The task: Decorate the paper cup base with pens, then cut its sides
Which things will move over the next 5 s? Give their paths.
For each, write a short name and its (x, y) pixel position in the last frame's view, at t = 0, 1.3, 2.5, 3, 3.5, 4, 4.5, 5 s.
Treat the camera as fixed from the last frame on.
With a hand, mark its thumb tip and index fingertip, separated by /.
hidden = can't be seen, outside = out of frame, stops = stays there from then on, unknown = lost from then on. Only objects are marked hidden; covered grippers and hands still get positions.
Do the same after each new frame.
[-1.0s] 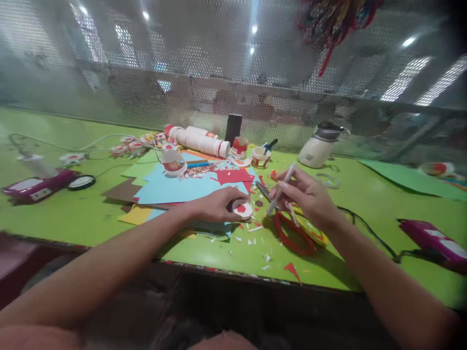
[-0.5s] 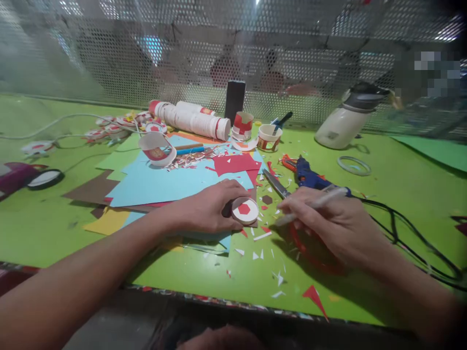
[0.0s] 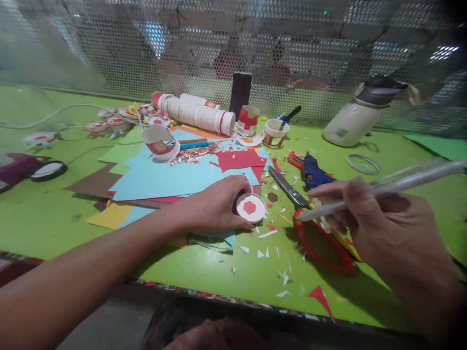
paper cup base with red hexagon: (250, 207) (264, 211) (267, 217) stops
translucent white pen: (376, 191) (363, 228) (351, 234) (353, 235) (354, 234) stops
left hand: (255, 228)/(250, 199) (268, 231)/(273, 197) (272, 237)/(277, 209) stops
right hand: (330, 187)/(308, 197) (294, 217)/(295, 226) (290, 222)/(290, 233) stops

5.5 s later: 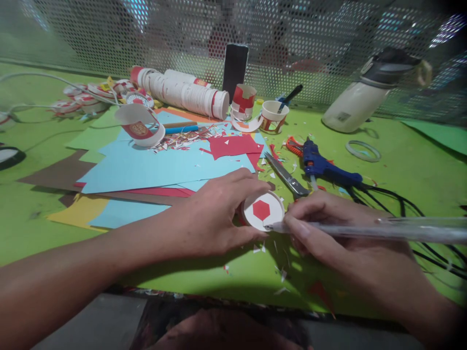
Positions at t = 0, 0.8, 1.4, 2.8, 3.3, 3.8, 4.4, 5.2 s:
paper cup base with red hexagon: (262, 210) (263, 211) (263, 211) (263, 210) (263, 211) (264, 211) (263, 211) (275, 221)
left hand: (267, 231)/(274, 200) (266, 231)/(276, 199) (265, 230)/(276, 200) (260, 226)/(279, 195) (259, 225)/(281, 198) (260, 225)/(282, 198) (261, 226)/(281, 198) (264, 241)/(295, 198)
right hand: (291, 219)/(291, 233) (289, 218)/(290, 231) (289, 218)/(288, 230) (286, 220)/(286, 232) (282, 224)/(285, 238) (283, 224)/(285, 238) (284, 222)/(286, 235) (288, 200)/(283, 194)

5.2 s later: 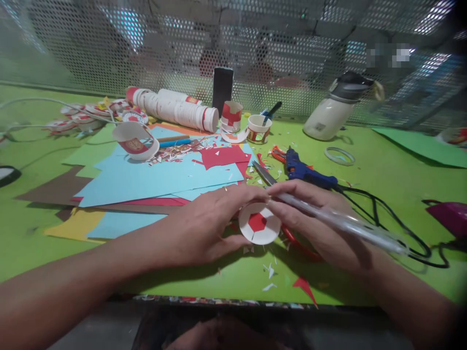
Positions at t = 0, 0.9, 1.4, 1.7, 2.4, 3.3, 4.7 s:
paper cup base with red hexagon: (259, 223) (260, 212) (263, 209) (262, 193) (276, 197) (260, 195) (259, 203)
translucent white pen: (337, 221) (333, 213) (334, 203) (332, 197) (357, 213) (429, 211) (372, 209)
left hand: (251, 242)/(274, 202) (250, 232)/(273, 184) (259, 229)/(273, 189) (260, 211)/(268, 173) (271, 219)/(295, 166) (259, 218)/(270, 161) (260, 229)/(277, 169)
right hand: (268, 203)/(266, 198) (276, 198)/(272, 195) (279, 200)/(276, 196) (282, 191)/(278, 186) (302, 189)/(293, 186) (332, 176)/(313, 171) (280, 205)/(283, 216)

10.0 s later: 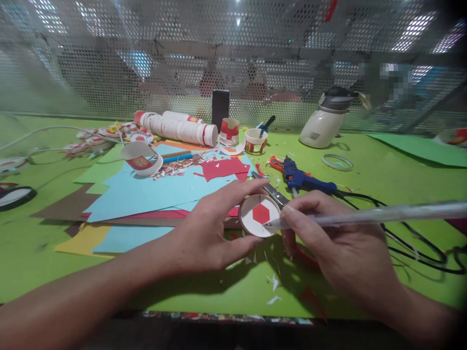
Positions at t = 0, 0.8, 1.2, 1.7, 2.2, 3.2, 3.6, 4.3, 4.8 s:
translucent white pen: (366, 217) (365, 219) (365, 217) (365, 218) (364, 217) (364, 218) (364, 217) (361, 212) (329, 208)
left hand: (262, 241)/(278, 184) (261, 239)/(279, 184) (262, 241)/(279, 185) (261, 241)/(278, 186) (260, 241)/(279, 186) (260, 241)/(280, 184) (260, 242)/(279, 183) (258, 236)/(286, 187) (253, 234)/(275, 182)
right hand: (281, 209)/(283, 227) (281, 214)/(284, 233) (281, 210)/(284, 228) (282, 214)/(284, 232) (284, 213)/(287, 233) (281, 214)/(284, 233) (281, 216)/(284, 235) (275, 220)/(278, 237) (266, 219)/(272, 235)

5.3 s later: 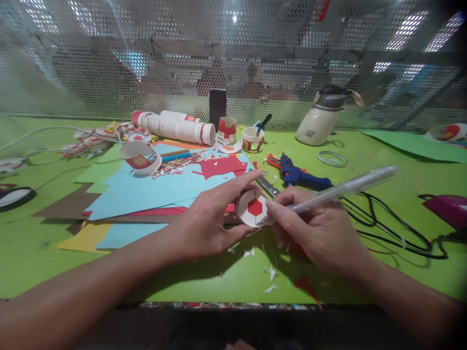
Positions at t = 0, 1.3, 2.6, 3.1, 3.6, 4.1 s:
paper cup base with red hexagon: (253, 207) (254, 207) (254, 208) (256, 207) (254, 207) (248, 197)
translucent white pen: (327, 195) (330, 195) (342, 193) (346, 197) (322, 209) (309, 189)
left hand: (254, 228)/(269, 173) (253, 227)/(272, 174) (255, 229)/(273, 175) (257, 228)/(263, 166) (260, 232)/(263, 163) (256, 220)/(254, 158)
right hand: (265, 205)/(271, 221) (268, 202)/(274, 222) (279, 196)/(277, 214) (286, 181)/(276, 184) (269, 191)/(263, 196) (260, 183)/(258, 188)

